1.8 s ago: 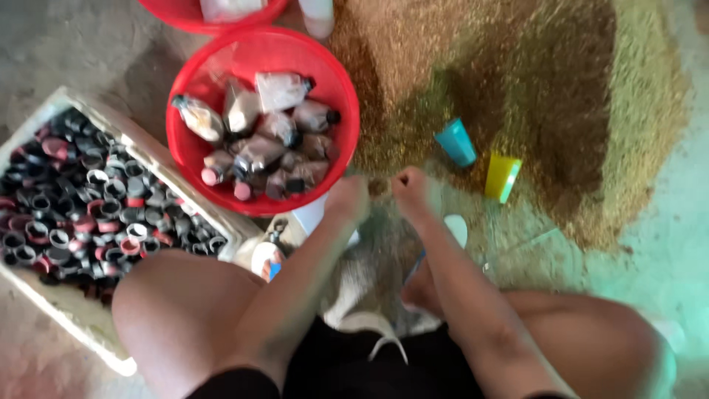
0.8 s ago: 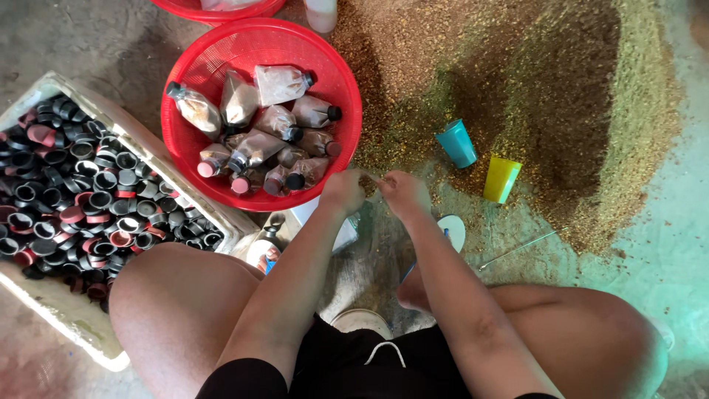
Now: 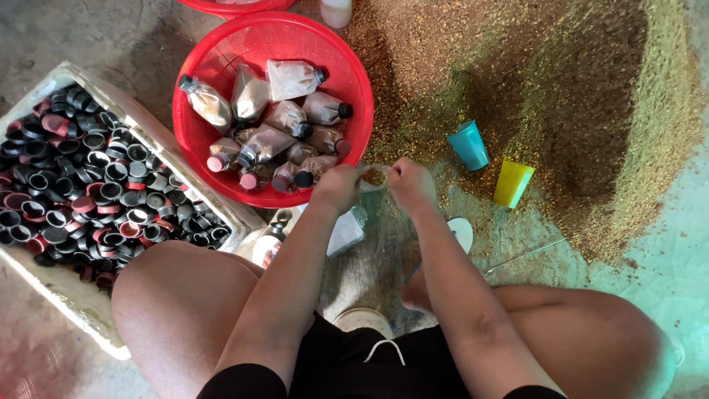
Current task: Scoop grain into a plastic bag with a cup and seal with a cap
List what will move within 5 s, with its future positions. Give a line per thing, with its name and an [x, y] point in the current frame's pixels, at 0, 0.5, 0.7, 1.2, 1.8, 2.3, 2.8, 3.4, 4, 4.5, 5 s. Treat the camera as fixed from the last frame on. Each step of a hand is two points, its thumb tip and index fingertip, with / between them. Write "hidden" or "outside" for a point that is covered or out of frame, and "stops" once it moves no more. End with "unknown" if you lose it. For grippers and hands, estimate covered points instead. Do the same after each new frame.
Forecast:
clear plastic bag of grain: [373, 178] [383, 180] [387, 179] [392, 177] [374, 193] [380, 175] [380, 176] [379, 184] [383, 190] [381, 194] [393, 188]
left hand: [356, 184]/[355, 184] [372, 182]/[370, 182] [371, 187]/[367, 186] [380, 170]/[387, 171] [371, 186]/[378, 189] [381, 214]/[367, 141] [397, 187]/[398, 163] [391, 179]/[391, 181] [390, 179]/[384, 191] [398, 181]/[390, 192] [396, 178]/[398, 174]
right hand: [391, 169]/[392, 178] [405, 169]/[403, 177] [407, 170]/[408, 178] [414, 167]/[411, 160] [400, 180]/[396, 175] [408, 167]/[402, 164] [396, 172]/[393, 169] [386, 185]/[367, 176] [379, 183]/[380, 183] [375, 188]/[377, 191] [379, 172]/[382, 169]

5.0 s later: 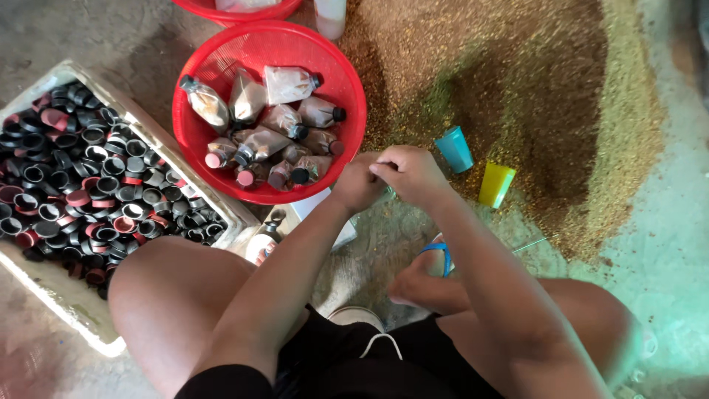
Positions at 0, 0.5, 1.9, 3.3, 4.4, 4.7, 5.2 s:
clear plastic bag of grain: [384, 183] [379, 178] [373, 189] [380, 179] [383, 176] [382, 167] [364, 168]
left hand: [388, 173]/[389, 171] [382, 184]/[381, 176] [374, 193]/[371, 178] [384, 200]/[375, 162] [400, 202]/[377, 149] [367, 195]/[352, 166] [369, 206]/[356, 181]
right hand: [372, 167]/[375, 164] [370, 176]/[374, 172] [373, 177]/[376, 178] [378, 162]/[384, 170] [383, 158]/[394, 165] [384, 156]/[398, 164] [369, 155]/[369, 171]

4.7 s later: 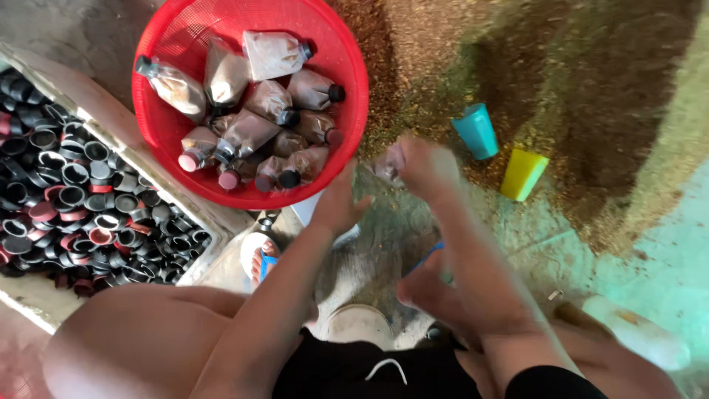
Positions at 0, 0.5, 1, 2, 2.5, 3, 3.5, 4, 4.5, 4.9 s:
clear plastic bag of grain: [389, 165] [368, 163] [377, 167] [371, 168] [409, 168] [383, 181] [361, 190] [391, 171] [373, 163] [376, 175]
left hand: [371, 196]/[355, 159] [374, 201]/[360, 171] [384, 205]/[373, 174] [379, 202]/[365, 169] [422, 195]/[401, 142] [418, 220]/[391, 152] [392, 205]/[374, 160] [414, 191]/[402, 155] [376, 194]/[361, 169] [387, 192]/[375, 160]
right hand: [392, 153]/[408, 160] [374, 147]/[374, 164] [381, 160]/[395, 169] [369, 165]/[379, 167] [395, 161]/[405, 156] [354, 176]/[371, 180] [335, 194]/[352, 181] [386, 148]/[399, 157] [385, 155]/[397, 165] [377, 169]/[385, 173]

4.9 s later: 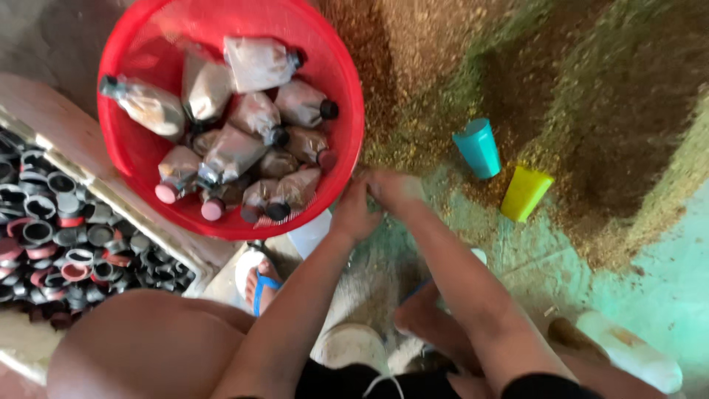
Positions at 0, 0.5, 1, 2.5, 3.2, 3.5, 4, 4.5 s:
clear plastic bag of grain: [371, 191] [399, 198] [399, 253] [403, 226] [444, 233] [394, 230] [392, 244] [388, 283]
left hand: [383, 210]/[370, 175] [427, 222]/[410, 176] [435, 288]/[397, 213] [398, 277]/[399, 196] [396, 303]/[401, 240] [412, 299]/[381, 219] [412, 280]/[388, 209] [412, 281]/[383, 209]
right hand: [373, 184]/[381, 189] [384, 196]/[389, 187] [443, 264]/[431, 249] [387, 285]/[390, 189] [420, 271]/[431, 226] [406, 256]/[393, 231] [443, 258]/[416, 259] [457, 335]/[426, 349]

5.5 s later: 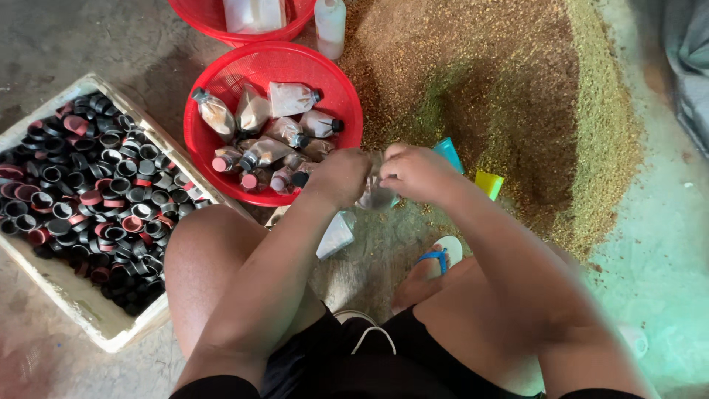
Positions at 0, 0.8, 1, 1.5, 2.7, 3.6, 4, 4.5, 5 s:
blue plastic cup: [449, 155] [449, 155] [449, 155] [451, 160] [424, 150] [391, 176] [391, 174] [389, 173] [433, 173]
left hand: [362, 177]/[364, 175] [365, 193]/[366, 193] [371, 190]/[369, 193] [374, 183]/[372, 179] [374, 191]/[371, 186] [376, 188]/[379, 187] [372, 190]/[375, 186] [373, 189]/[374, 188] [372, 186]/[372, 181]
right hand: [381, 185]/[387, 183] [390, 184]/[387, 181] [409, 164]/[411, 164] [442, 171]/[467, 161] [423, 165]/[429, 133] [407, 187]/[389, 162] [406, 188]/[388, 160] [405, 186]/[385, 160] [419, 174]/[440, 159]

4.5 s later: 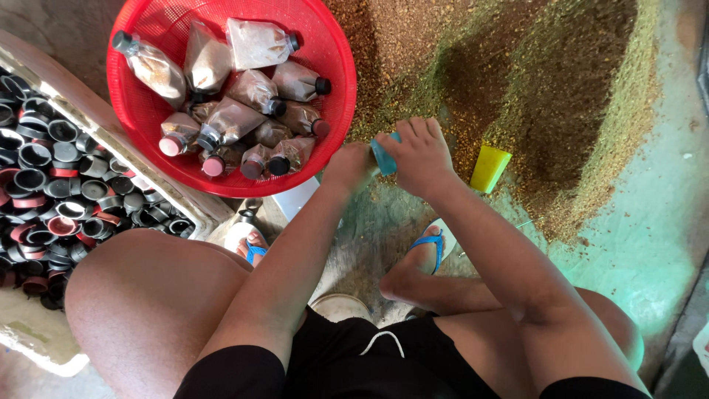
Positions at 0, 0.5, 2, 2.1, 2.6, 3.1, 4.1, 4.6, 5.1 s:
clear plastic bag of grain: [372, 167] [374, 158] [361, 163] [361, 159] [364, 166] [367, 172] [366, 167] [361, 171] [365, 174]
blue plastic cup: [385, 153] [433, 147] [442, 124] stops
left hand: [365, 168]/[365, 165] [363, 164]/[362, 155] [359, 161]/[355, 164] [358, 157]/[356, 155] [364, 159]/[366, 160] [363, 174]/[364, 139] [371, 183]/[365, 157] [364, 191]/[352, 152] [362, 189]/[363, 157]
right hand: [404, 169]/[382, 140] [419, 149]/[443, 129] [368, 165]/[365, 157] [366, 161]/[363, 160] [363, 163]/[357, 152] [363, 174]/[360, 150] [358, 165]/[371, 169] [367, 156]/[381, 162] [360, 161]/[370, 162]

